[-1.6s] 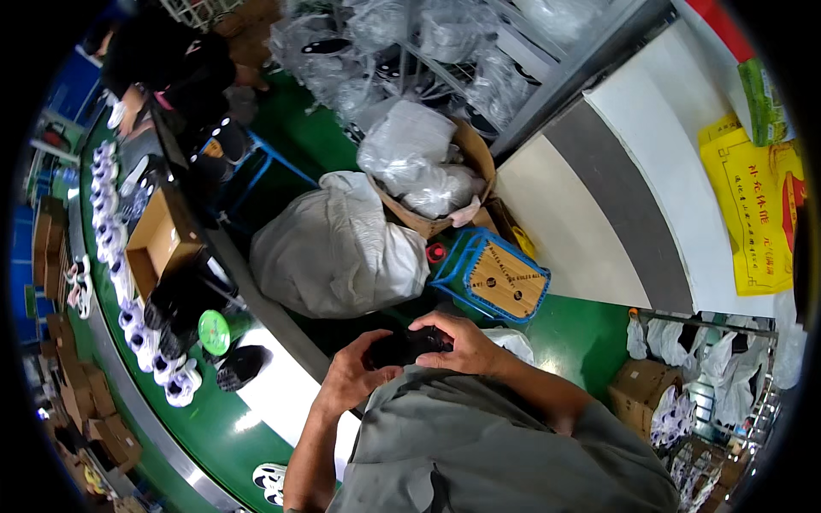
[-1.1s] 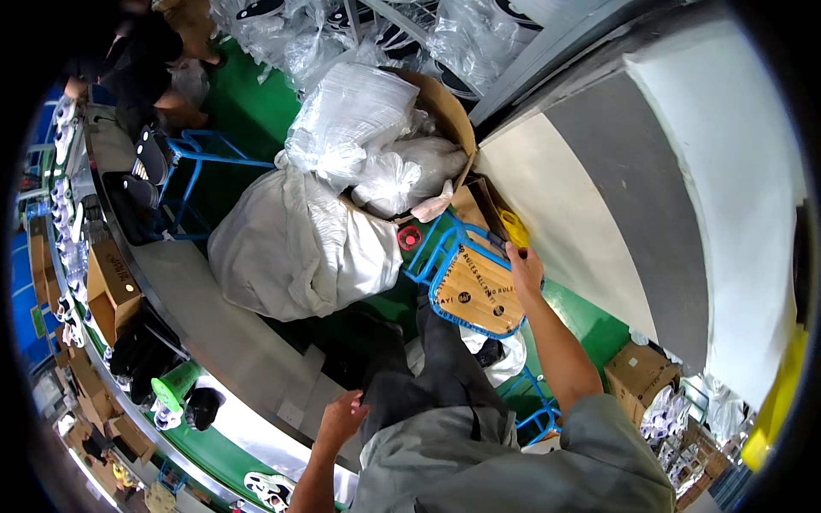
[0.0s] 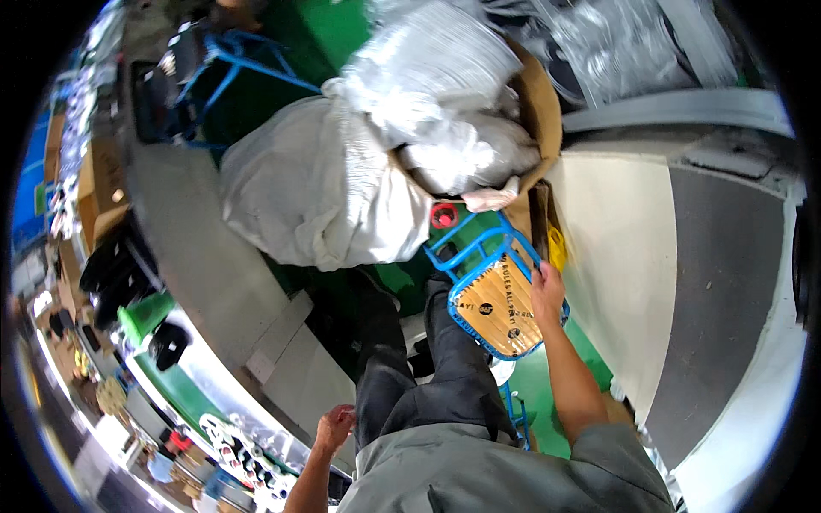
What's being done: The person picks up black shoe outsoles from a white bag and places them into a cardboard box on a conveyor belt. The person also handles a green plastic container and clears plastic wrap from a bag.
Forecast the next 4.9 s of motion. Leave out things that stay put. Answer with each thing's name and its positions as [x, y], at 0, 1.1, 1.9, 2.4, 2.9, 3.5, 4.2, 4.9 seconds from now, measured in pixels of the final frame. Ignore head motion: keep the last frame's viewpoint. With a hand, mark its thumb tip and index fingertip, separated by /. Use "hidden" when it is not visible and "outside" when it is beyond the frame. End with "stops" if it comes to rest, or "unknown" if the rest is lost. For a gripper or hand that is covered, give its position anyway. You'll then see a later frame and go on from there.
blue metal stool with wooden seat: [498, 301] [498, 301] hidden hidden hidden [501, 332] [505, 341] hidden
left hand: [352, 414]/[353, 410] [320, 419]/[291, 411] [354, 454]/[366, 450] [326, 476]/[344, 454] [333, 482]/[343, 468] [445, 339]/[461, 330] [476, 333]/[478, 326] [419, 410]/[431, 408]

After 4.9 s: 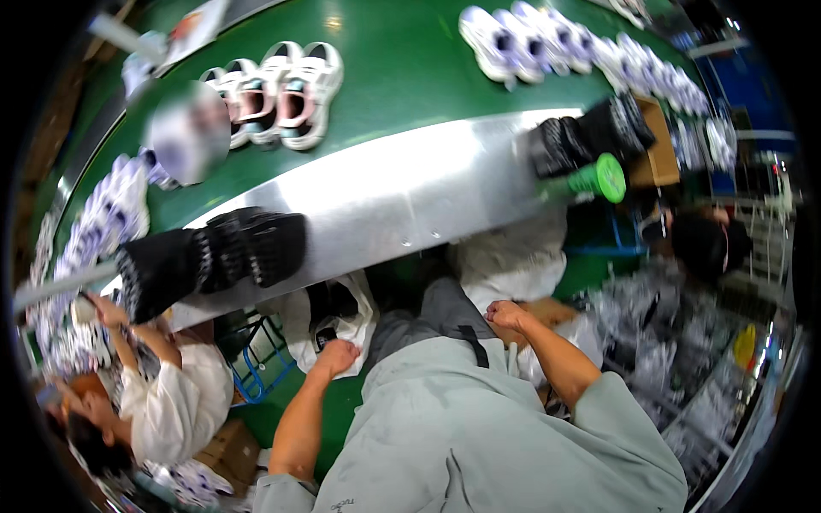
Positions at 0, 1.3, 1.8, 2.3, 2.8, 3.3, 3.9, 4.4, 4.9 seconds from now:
large white woven sack: [511, 259] [513, 248] [530, 272] [501, 258] [499, 253] [507, 267] [485, 270] [475, 274] [473, 273]
left hand: [356, 351]/[353, 357] [460, 270]/[457, 263] [462, 255]/[463, 249] [407, 227]/[414, 227] [404, 202]/[405, 202] [477, 252]/[486, 244] [451, 275]/[457, 273] [442, 305]/[440, 305] [442, 307]/[440, 305]
right hand: [481, 317]/[487, 317] [475, 290]/[477, 286] [449, 326]/[452, 325] [473, 303]/[464, 305] [460, 297]/[462, 302] [453, 341]/[458, 342] [455, 353]/[456, 355] [451, 317]/[462, 297] [457, 319]/[465, 297]

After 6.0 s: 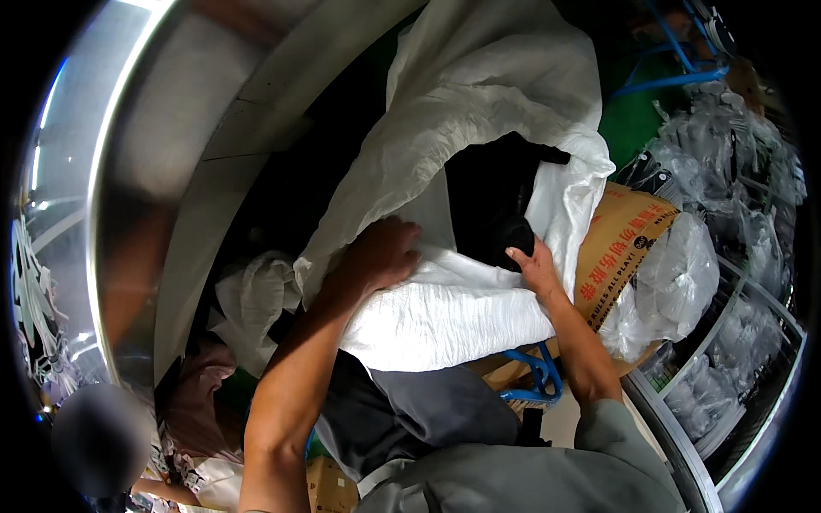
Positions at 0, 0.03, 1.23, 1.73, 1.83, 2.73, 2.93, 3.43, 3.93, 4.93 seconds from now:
large white woven sack: [462, 186] [461, 183] [480, 114] stops
stack of black perforated shoe inserts: [513, 241] [518, 238] [380, 386] [248, 499] outside [97, 438] [97, 444] [89, 442] [96, 441] [105, 446]
left hand: [421, 261]/[418, 235] [429, 258]/[426, 228] [272, 335]/[292, 308] [311, 492]/outside outside [105, 448]/[111, 449] [106, 450]/[111, 458] [96, 438]/[100, 460] [114, 439]/[115, 463] [121, 413]/[127, 438]
right hand: [508, 252]/[512, 235] [511, 249]/[515, 233] [428, 379]/[381, 367] outside/[234, 463] outside/[204, 493] [326, 492]/[318, 473] [331, 488]/[323, 467] [341, 478]/[337, 457] [275, 508]/[247, 488] [101, 467]/[86, 466]

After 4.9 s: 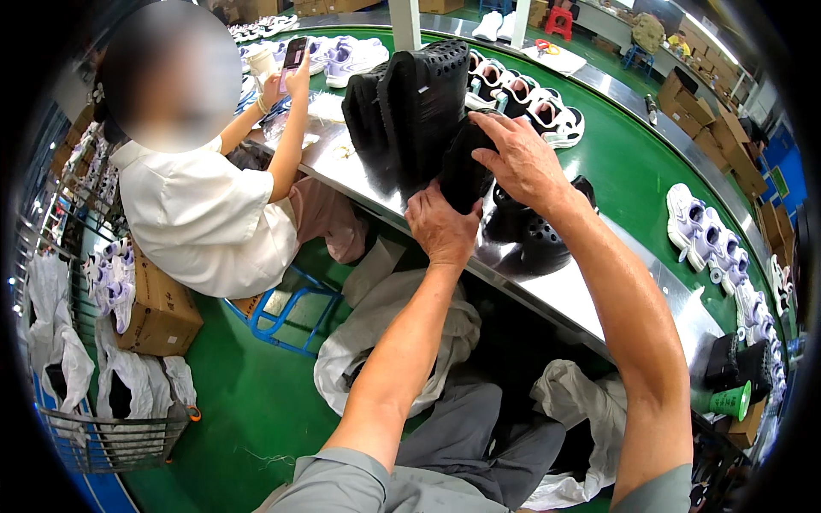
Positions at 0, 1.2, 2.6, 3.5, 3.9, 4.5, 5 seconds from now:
stack of black perforated shoe inserts: [468, 160] hidden hidden hidden hidden [506, 176] [506, 176]
stack of black perforated shoe inserts: hidden hidden [576, 473] [587, 477] [587, 443] [483, 80] [464, 109]
left hand: [478, 202]/[436, 179] [548, 457]/[556, 449] [562, 458]/[560, 448] [603, 478]/[612, 446] [562, 458]/[599, 423] [492, 111]/[443, 58] [478, 118]/[418, 93]
right hand: [480, 151]/[476, 114] [478, 474]/[477, 468] [576, 476]/[577, 477] [601, 488]/[599, 477] [612, 458]/[609, 447] [554, 432]/[546, 424] [547, 436]/[540, 431]

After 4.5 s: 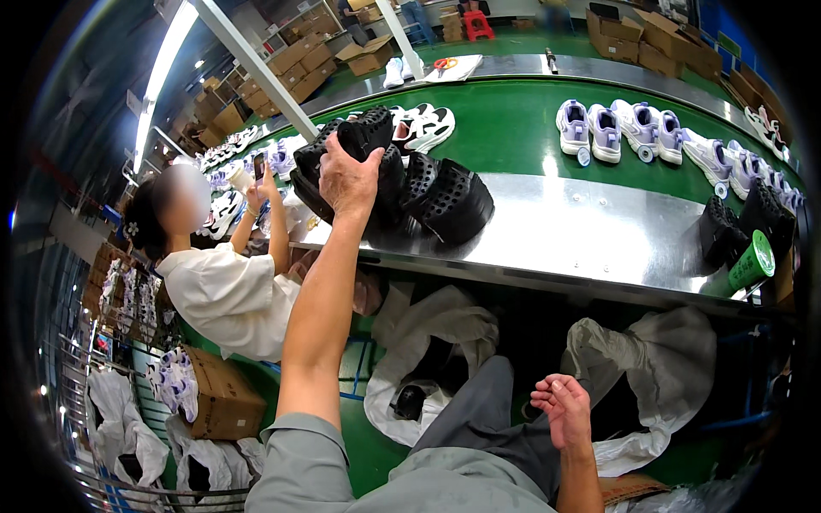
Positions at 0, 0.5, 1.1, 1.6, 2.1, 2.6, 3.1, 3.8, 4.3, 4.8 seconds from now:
large white woven sack: [641, 378] [641, 378] [641, 378] [641, 378] [641, 378] [641, 378] [633, 386] [623, 392] [625, 392] [637, 381]
stack of black perforated shoe inserts: [364, 135] [374, 157] [381, 161] stops
left hand: [379, 151]/[332, 136] [381, 159]/[340, 162] [459, 221]/[439, 194] [652, 466]/[710, 445] unknown
right hand: [558, 382]/[550, 378] [558, 389]/[551, 388] [573, 400]/[567, 398] [614, 397]/[608, 385] [595, 426]/[588, 421] [602, 411]/[608, 408] [582, 440]/[587, 434] [570, 466]/[576, 468] [562, 460]/[575, 476] [565, 461]/[588, 477]

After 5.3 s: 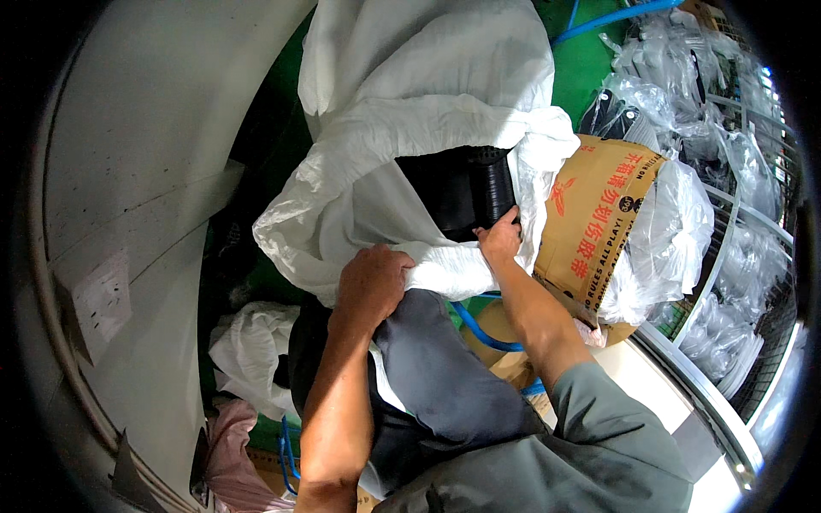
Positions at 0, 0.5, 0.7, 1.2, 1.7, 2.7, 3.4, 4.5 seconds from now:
large white woven sack: [421, 144] [429, 145] [434, 148] [432, 144] [433, 140] [475, 211] stops
stack of black perforated shoe inserts: hidden [509, 229] [513, 236] [514, 218] [496, 204] [609, 286] hidden hidden
left hand: [404, 270]/[407, 266] [414, 268]/[416, 260] [416, 261]/[417, 243] [416, 253]/[420, 237] [417, 247]/[424, 231] [587, 332]/[613, 242] unknown
right hand: [480, 232]/[520, 208] [499, 250]/[524, 221] [508, 261]/[527, 229] [503, 229]/[512, 210] [480, 216]/[509, 205] [614, 297]/[616, 206] unknown

